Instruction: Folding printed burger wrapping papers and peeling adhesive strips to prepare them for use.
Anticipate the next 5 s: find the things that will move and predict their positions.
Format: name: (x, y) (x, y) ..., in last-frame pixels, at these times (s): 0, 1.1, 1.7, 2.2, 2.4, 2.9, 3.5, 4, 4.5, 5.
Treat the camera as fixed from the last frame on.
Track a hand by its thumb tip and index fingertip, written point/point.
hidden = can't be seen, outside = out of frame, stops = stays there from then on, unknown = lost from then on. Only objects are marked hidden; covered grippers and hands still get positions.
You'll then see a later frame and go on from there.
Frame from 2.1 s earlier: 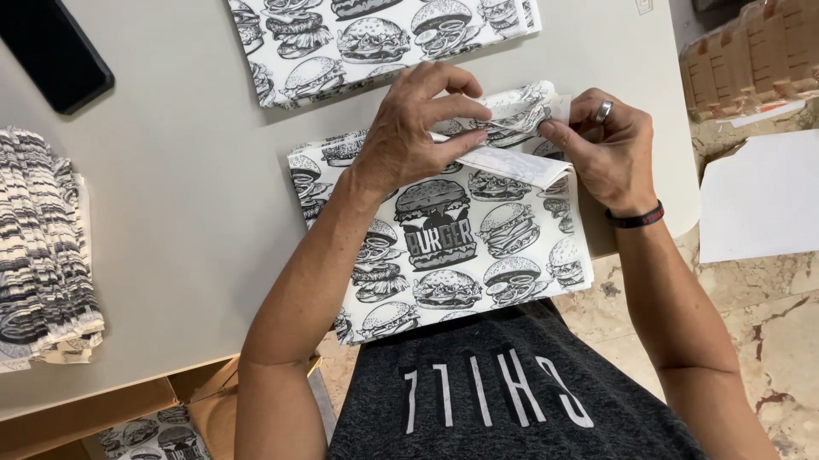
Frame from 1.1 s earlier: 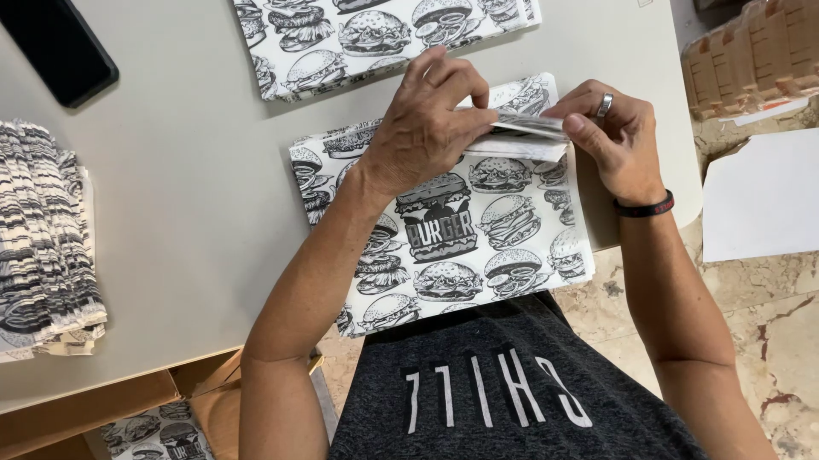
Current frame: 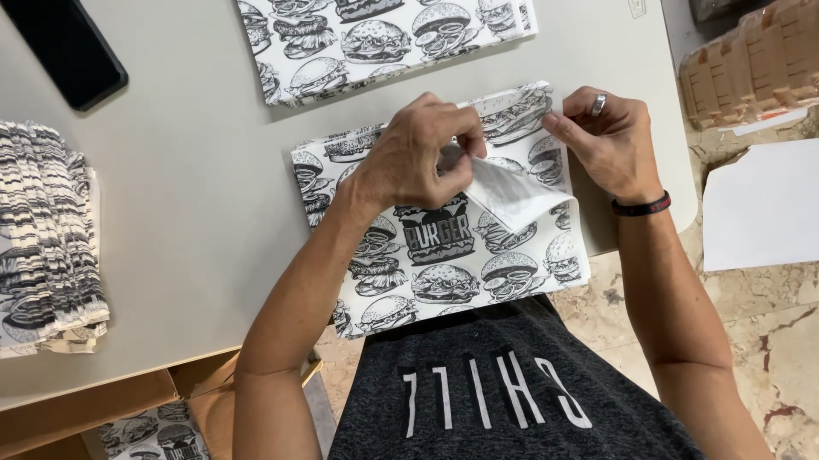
left hand: (466, 160)/(468, 158) (486, 124)/(485, 117) (486, 135)/(477, 132) (474, 138)/(478, 136) (488, 140)/(494, 121) (473, 150)/(474, 147) (478, 134)/(482, 94) (453, 119)/(472, 137) (475, 149)/(456, 149) (479, 157)/(476, 97)
right hand: (544, 119)/(553, 126) (535, 131)/(556, 137) (551, 138)/(561, 140) (537, 130)/(556, 142) (534, 136)/(556, 143) (547, 133)/(561, 146) (531, 141)/(564, 151) (570, 118)/(548, 130) (553, 120)/(521, 106) (585, 110)/(542, 90)

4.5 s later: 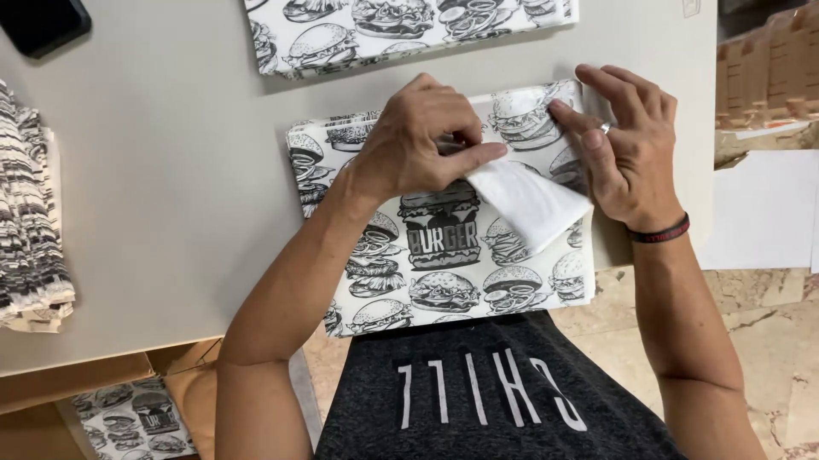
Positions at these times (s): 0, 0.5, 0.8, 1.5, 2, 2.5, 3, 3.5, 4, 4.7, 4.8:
left hand: (498, 154)/(476, 151) (501, 164)/(509, 98) (497, 148)/(482, 153) (501, 161)/(502, 114) (494, 150)/(475, 145) (503, 162)/(488, 149) (497, 153)/(473, 146) (491, 140)/(487, 120) (494, 135)/(503, 113) (515, 148)/(509, 140) (510, 153)/(506, 142)
right hand: (591, 133)/(553, 109) (633, 131)/(582, 96) (613, 122)/(571, 100) (640, 127)/(585, 95) (606, 135)/(562, 107) (634, 129)/(578, 102) (603, 136)/(561, 108) (577, 136)/(594, 108) (562, 132)/(574, 135) (557, 155)/(591, 165) (579, 159)/(572, 144)

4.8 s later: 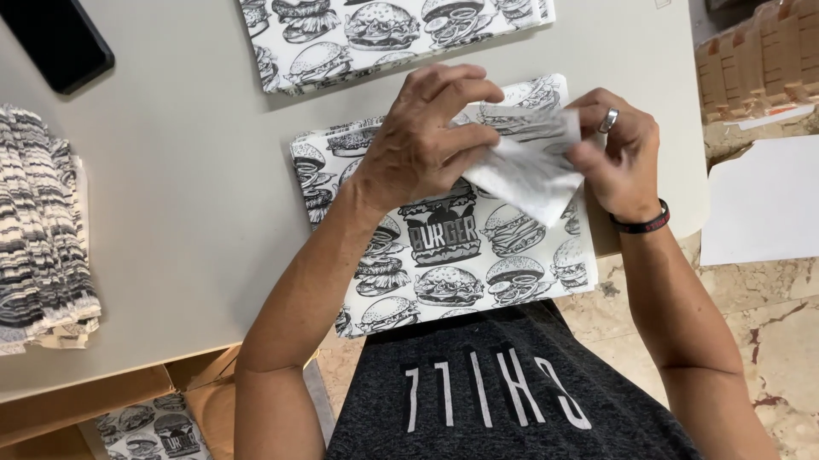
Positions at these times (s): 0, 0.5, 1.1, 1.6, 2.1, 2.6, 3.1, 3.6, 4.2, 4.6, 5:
left hand: (497, 144)/(492, 134) (483, 148)/(490, 142) (471, 131)/(481, 129) (485, 146)/(463, 155) (485, 146)/(469, 139) (482, 134)/(484, 110) (485, 137)/(481, 131) (480, 142)/(470, 149) (484, 135)/(493, 120) (473, 131)/(463, 155) (485, 154)/(461, 151)
right hand: (562, 144)/(556, 132) (549, 126)/(569, 138) (598, 160)/(551, 159) (578, 120)/(546, 97) (568, 133)/(533, 104) (549, 124)/(570, 142) (547, 132)/(579, 151) (556, 120)/(574, 136) (555, 164)/(554, 164) (593, 112)/(567, 92) (573, 117)/(543, 96)

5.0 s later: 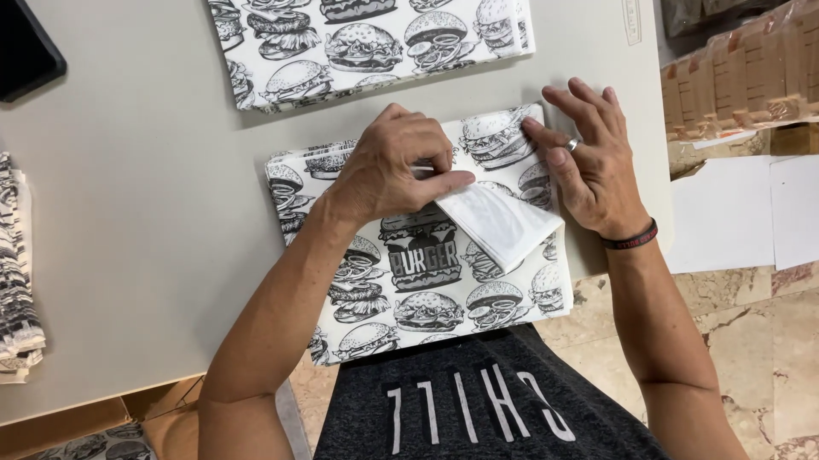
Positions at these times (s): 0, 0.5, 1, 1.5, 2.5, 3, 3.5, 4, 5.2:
left hand: (468, 183)/(444, 179) (470, 178)/(453, 166) (469, 178)/(448, 170) (467, 178)/(450, 171) (458, 183)/(451, 186) (477, 171)/(482, 149) (491, 168)/(488, 152) (492, 164)/(477, 164) (470, 184)/(480, 179)
right hand: (554, 152)/(525, 127) (540, 148)/(562, 87) (555, 165)/(519, 142) (540, 158)/(547, 151) (541, 143)/(547, 159) (531, 156)/(546, 169) (530, 162)/(552, 174) (541, 177)/(537, 171) (533, 163)/(551, 172)

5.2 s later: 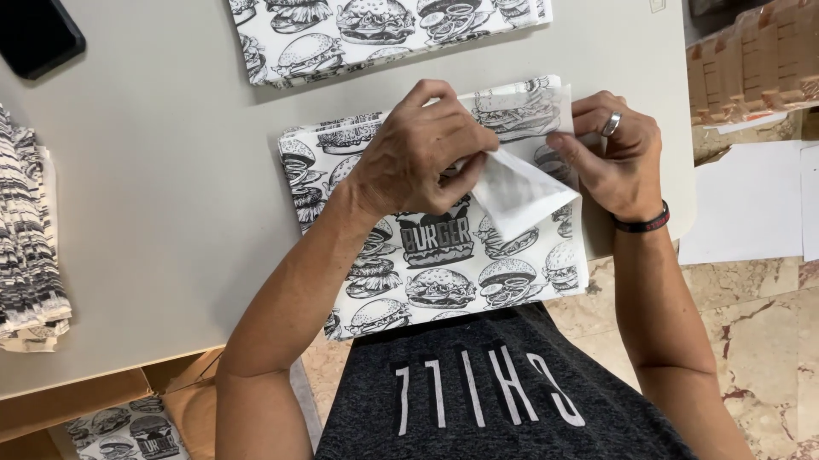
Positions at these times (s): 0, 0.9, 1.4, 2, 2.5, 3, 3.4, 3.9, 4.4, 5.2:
left hand: (483, 156)/(493, 151) (472, 143)/(489, 118) (460, 147)/(480, 132) (478, 148)/(457, 148) (479, 154)/(481, 107) (482, 150)/(464, 142) (477, 134)/(459, 147) (482, 147)/(469, 130) (484, 140)/(461, 142) (481, 144)/(459, 144)
right hand: (548, 136)/(566, 146) (595, 166)/(545, 136) (587, 173)/(557, 105) (570, 127)/(534, 102) (609, 114)/(558, 96) (576, 136)/(536, 112) (586, 118)/(547, 101) (586, 128)/(544, 102) (573, 128)/(539, 105) (577, 118)/(543, 99)

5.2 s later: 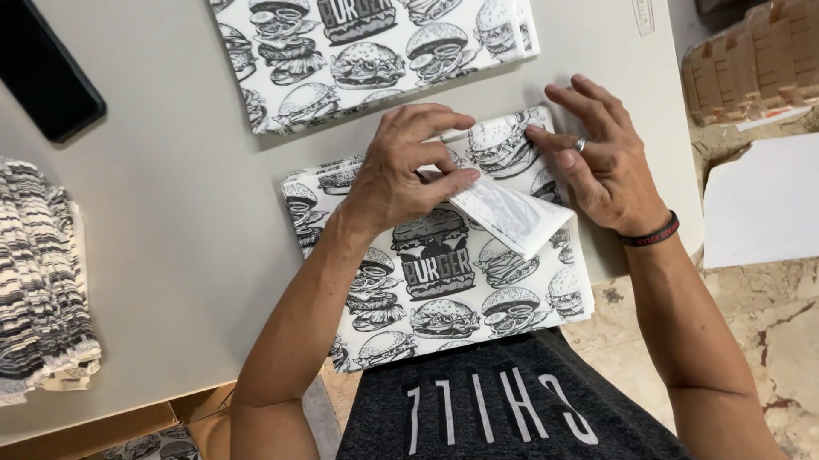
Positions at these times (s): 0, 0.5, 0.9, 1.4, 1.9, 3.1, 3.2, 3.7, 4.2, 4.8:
right hand: (565, 154)/(533, 133) (584, 147)/(542, 130) (563, 154)/(533, 135) (574, 162)/(534, 131) (567, 151)/(533, 133) (565, 163)/(525, 140) (563, 166)/(524, 144) (572, 146)/(536, 134) (584, 156)/(541, 129) (568, 153)/(532, 137)

